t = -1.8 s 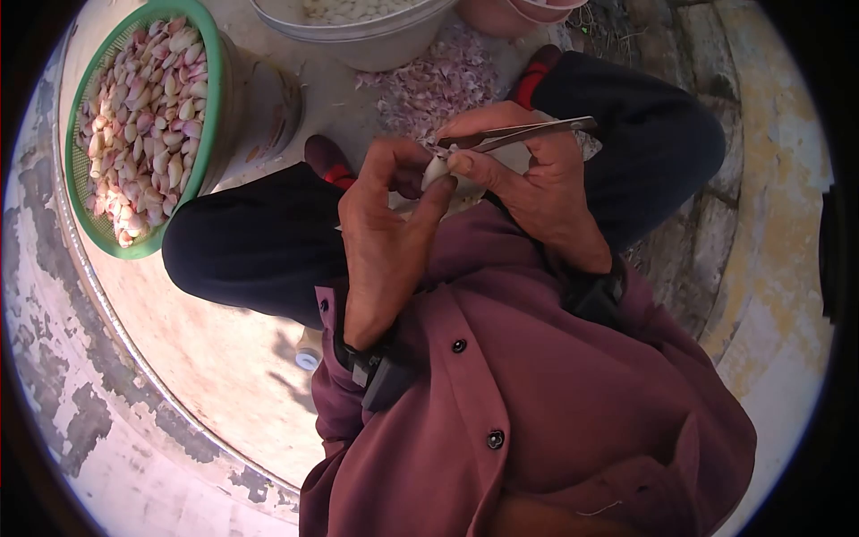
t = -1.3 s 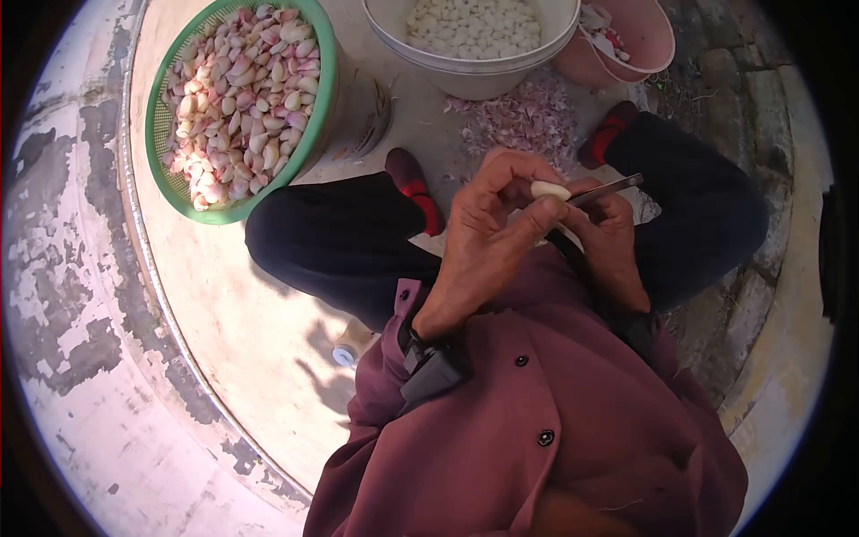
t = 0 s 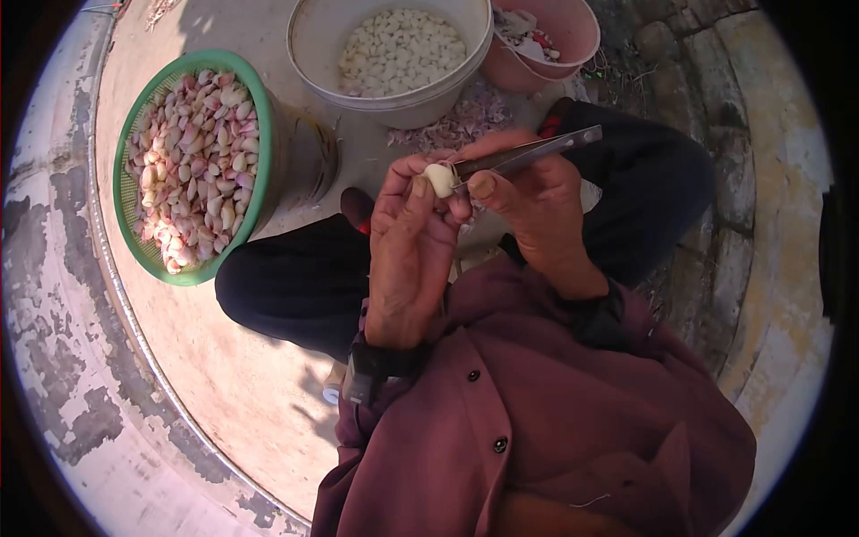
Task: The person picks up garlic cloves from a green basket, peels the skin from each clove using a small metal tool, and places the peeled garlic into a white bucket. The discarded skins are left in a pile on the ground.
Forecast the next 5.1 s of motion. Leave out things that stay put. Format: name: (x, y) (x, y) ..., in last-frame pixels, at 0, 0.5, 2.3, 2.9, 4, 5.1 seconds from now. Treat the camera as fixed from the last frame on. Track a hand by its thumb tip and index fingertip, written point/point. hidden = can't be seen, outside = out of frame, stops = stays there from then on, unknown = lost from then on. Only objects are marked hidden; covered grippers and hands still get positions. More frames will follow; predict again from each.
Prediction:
metal tweezers: (528, 152) (546, 158) (505, 181) (500, 173) (532, 166) (528, 220)
handful of garlic cloves: hidden hidden hidden (184, 218) (435, 258) (433, 247)
left hand: (414, 179)/(430, 163) (422, 171)/(432, 157) (118, 195)/(122, 178) (154, 201)/(178, 172) (459, 243)/(464, 229) (443, 217)/(448, 221)
right hand: (481, 191)/(468, 155) (497, 172)/(492, 159) (478, 201)/(479, 194) (471, 197)/(469, 188) (503, 189)/(487, 182) (475, 251)/(475, 225)

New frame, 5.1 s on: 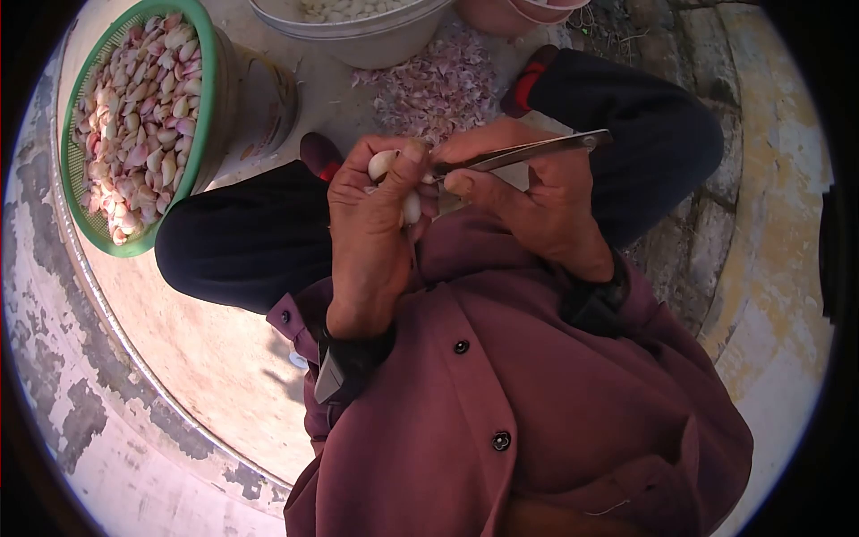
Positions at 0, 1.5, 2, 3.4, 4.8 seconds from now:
metal tweezers: (523, 152) (538, 136) (541, 140) (532, 108) (511, 138)
handful of garlic cloves: (399, 185) (410, 180) (417, 188) (334, 95) (427, 221)
left hand: (412, 146)/(418, 152) (411, 147)/(422, 148) (422, 151)/(428, 162) (296, 34)/(336, 22) (447, 204)/(446, 141)
right hand: (454, 190)/(454, 156) (482, 162)/(481, 131) (482, 167)/(475, 148) (525, 144)/(509, 150) (468, 178)/(452, 164)

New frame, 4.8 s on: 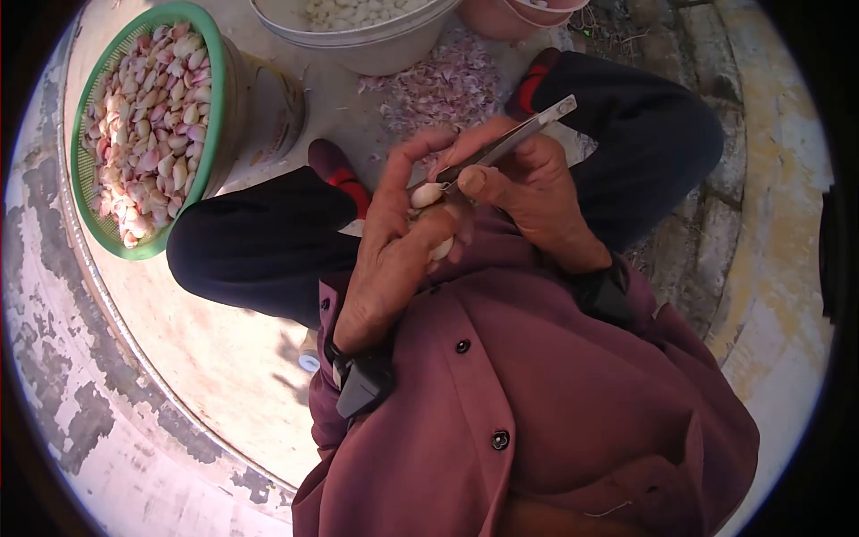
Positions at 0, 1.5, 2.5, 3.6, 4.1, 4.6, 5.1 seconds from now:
metal tweezers: (510, 140) (523, 132) (520, 116) (514, 125) (507, 146) (513, 117) (507, 115)
handful of garlic cloves: (432, 222) (423, 210) (399, 194) (413, 198) (401, 185) outside (403, 194)
left hand: (451, 204)/(449, 144) (418, 173)/(431, 164) (410, 164)/(406, 161) (414, 159)/(427, 149) (383, 145)/(408, 143) outside (407, 151)/(413, 144)
right hand: (469, 178)/(455, 165) (475, 165)/(466, 147) (482, 132)/(470, 124) (471, 144)/(462, 130) (511, 175)/(487, 185) (479, 140)/(474, 133) (470, 141)/(463, 131)

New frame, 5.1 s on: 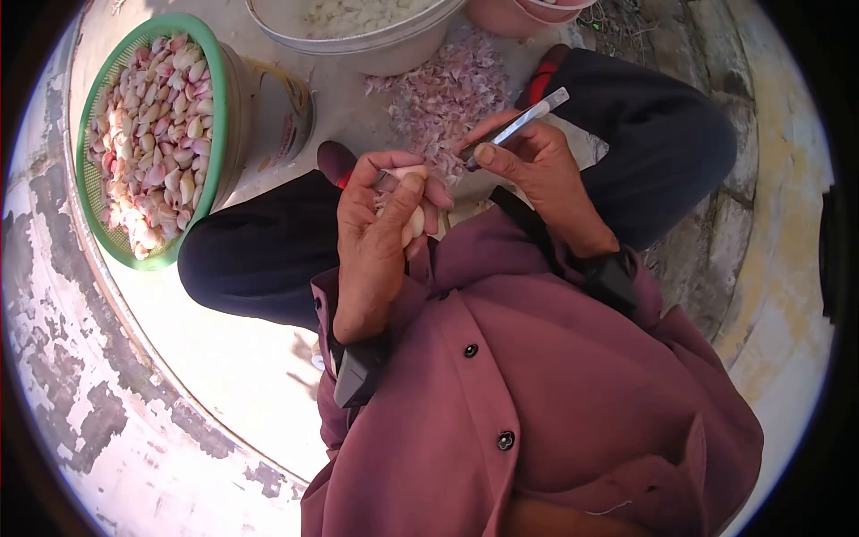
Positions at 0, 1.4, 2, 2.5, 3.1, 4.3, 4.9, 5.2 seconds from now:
metal tweezers: (515, 126) (542, 184) (538, 174) (539, 134) (530, 138) (510, 137) (516, 140) (522, 143)
handful of garlic cloves: (409, 212) (431, 235) (432, 237) (432, 227) (420, 216) (416, 208) hidden hidden
left hand: (413, 169)/(419, 160) (396, 168)/(426, 177) (412, 175)/(432, 187) (431, 176)/(445, 175) (447, 182)/(436, 148) (437, 191)/(428, 169) (441, 186)/(438, 168) (443, 184)/(441, 169)
right hand: (478, 154)/(470, 142) (467, 215)/(470, 168) (476, 208)/(471, 178) (493, 155)/(483, 142) (489, 161)/(479, 148) (465, 169)/(457, 150) (468, 166)/(463, 150) (470, 169)/(465, 150)

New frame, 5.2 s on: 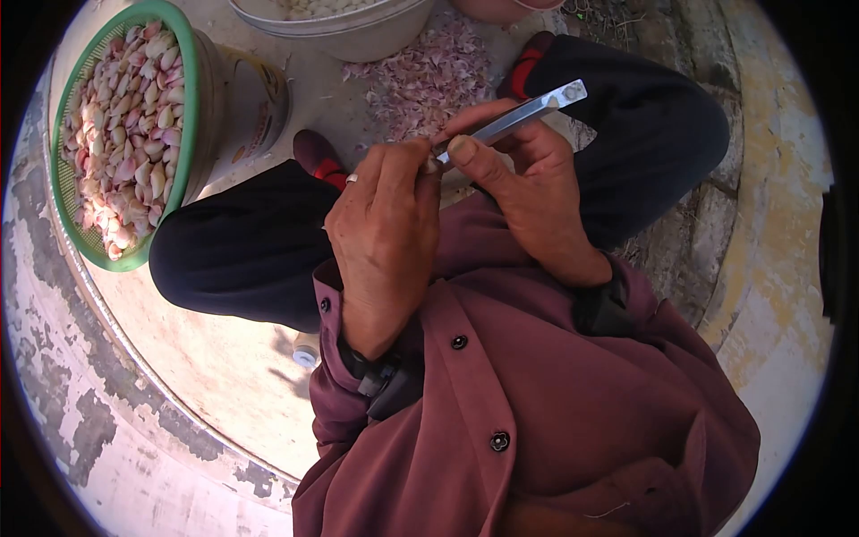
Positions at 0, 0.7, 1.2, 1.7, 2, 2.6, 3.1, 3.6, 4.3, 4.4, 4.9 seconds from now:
metal tweezers: (511, 122) (515, 116) (512, 126) (519, 125) (515, 121) (497, 119) (494, 111) (490, 140) (507, 142) (505, 139) (498, 135)
handful of garlic cloves: hidden (385, 194) (409, 215) (410, 207) (395, 198) (247, 19) (382, 218) (386, 223) (391, 215) stops
left hand: (426, 167)/(424, 150) (432, 172)/(422, 155) (411, 164)/(411, 153) (400, 149)/(417, 138) (371, 135)/(402, 129) outside (365, 153)/(376, 152) (364, 166)/(383, 179) (397, 166)/(396, 171) (395, 165)/(396, 170) (385, 154)/(397, 154)
right hand: (456, 149)/(449, 130) (468, 138)/(460, 131) (473, 150)/(456, 131) (461, 150)/(456, 134) (459, 150)/(456, 135) (465, 139)/(464, 134) (468, 139)/(461, 130) (444, 176)/(431, 153) (452, 184)/(442, 160) (454, 181)/(445, 158) (446, 168)/(434, 147)

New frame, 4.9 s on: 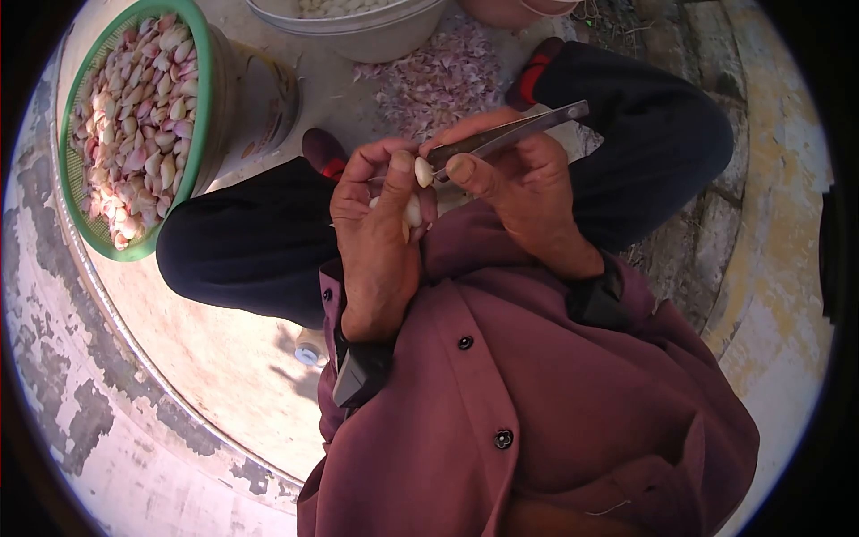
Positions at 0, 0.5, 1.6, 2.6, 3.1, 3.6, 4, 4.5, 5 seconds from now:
metal tweezers: (510, 137) (515, 129) (536, 118) (526, 151) (541, 113) (533, 102) (547, 104) (539, 110) (512, 117)
handful of garlic cloves: (407, 212) (406, 209) (405, 219) (430, 203) (423, 195) (377, 171) (284, 24) (344, 67) (390, 163)
left hand: (398, 152)/(410, 152) (400, 153)/(410, 148) (400, 155)/(420, 148) (426, 172)/(441, 184) (459, 187)/(455, 170) (344, 118)/(405, 131) outside (342, 55)/(358, 20) (382, 151)/(396, 138)
right hand: (458, 167)/(447, 147) (451, 167)/(444, 141) (486, 141)/(477, 114) (457, 178)/(453, 159) (489, 128)/(480, 111) (488, 123)/(489, 112) (499, 122)/(493, 108) (495, 127)/(490, 113) (453, 157)/(444, 126)

